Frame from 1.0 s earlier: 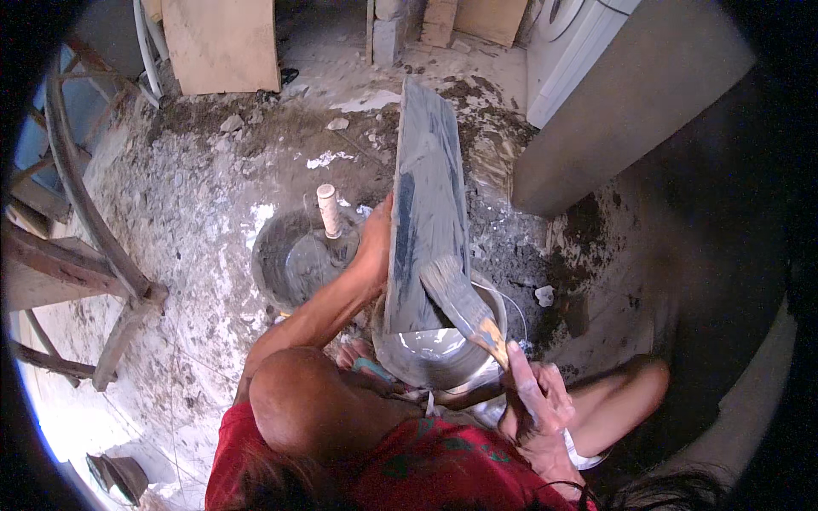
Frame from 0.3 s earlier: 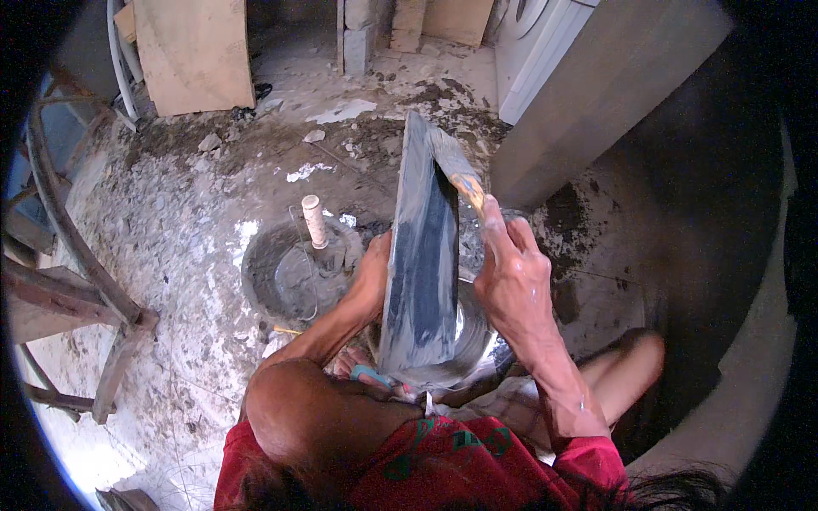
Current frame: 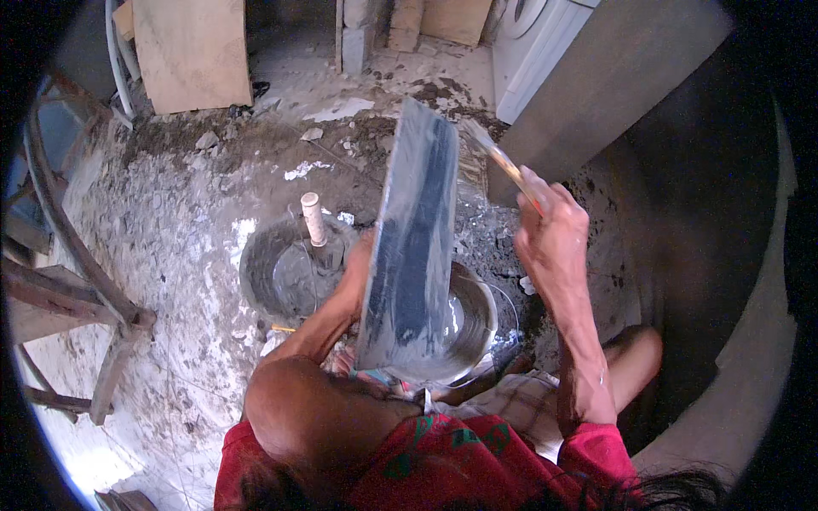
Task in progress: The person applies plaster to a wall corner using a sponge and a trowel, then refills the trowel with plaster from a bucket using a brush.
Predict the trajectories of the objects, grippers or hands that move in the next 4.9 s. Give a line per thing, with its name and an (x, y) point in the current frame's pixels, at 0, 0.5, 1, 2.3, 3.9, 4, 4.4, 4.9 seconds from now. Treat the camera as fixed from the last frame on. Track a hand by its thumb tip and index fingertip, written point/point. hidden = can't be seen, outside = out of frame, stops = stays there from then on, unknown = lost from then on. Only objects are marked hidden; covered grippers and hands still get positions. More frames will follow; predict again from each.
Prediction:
long rectangular plastering trowel: (413, 236) (383, 162) (401, 142) (578, 186) (660, 106) (665, 107) (690, 95) (698, 61)
paintbrush with orange handle: (498, 156) (471, 324) (457, 363) stops
left hand: (380, 228)/(409, 233) (349, 160)/(375, 167) (371, 124)/(385, 147) (569, 264)/(573, 240) (426, 291)/(406, 287) (430, 288)/(410, 285) (418, 285)/(407, 277) (422, 282)/(404, 277)
right hand: (536, 214)/(530, 173) (503, 360)/(513, 346) (510, 301)/(525, 314) (556, 232)/(575, 220) (672, 97)/(665, 95) (676, 101)/(670, 101) (698, 90)/(692, 86) (713, 62)/(707, 59)

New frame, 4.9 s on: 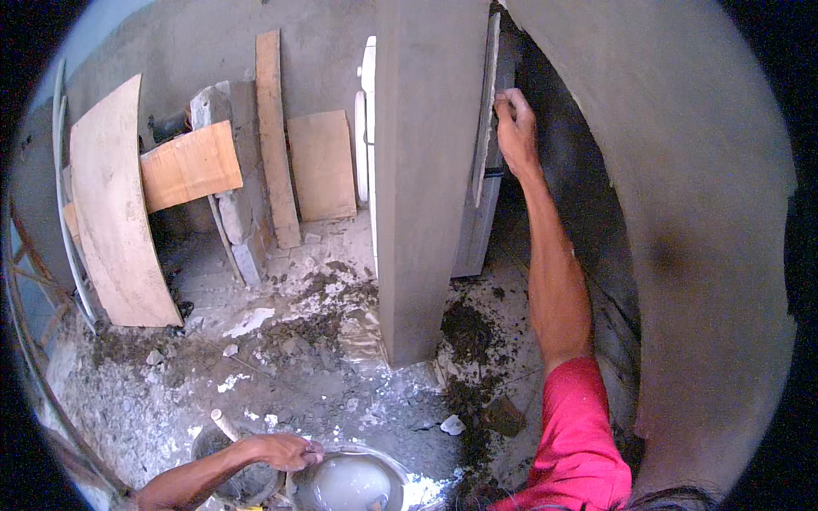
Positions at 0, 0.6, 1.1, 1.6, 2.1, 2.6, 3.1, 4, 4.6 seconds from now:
long rectangular plastering trowel: (487, 112) (460, 223) (502, 151) (457, 284) (469, 317) (454, 316) (520, 144) (510, 305) (506, 337)
left hand: (322, 461)/(317, 459) (325, 449)/(311, 452) (333, 444)/(319, 451) (315, 448)/(312, 451) (315, 444)/(318, 446) (312, 445)/(314, 446) (319, 431)/(314, 438) (285, 292)/(314, 266) (248, 218)/(278, 212)
right hand: (500, 97)/(497, 99) (475, 214)/(476, 214) (511, 140)/(507, 138) (464, 270)/(464, 270) (479, 312)/(476, 309) (461, 314)/(459, 316) (529, 131)/(523, 131) (510, 314)/(523, 315) (494, 349)/(513, 357)

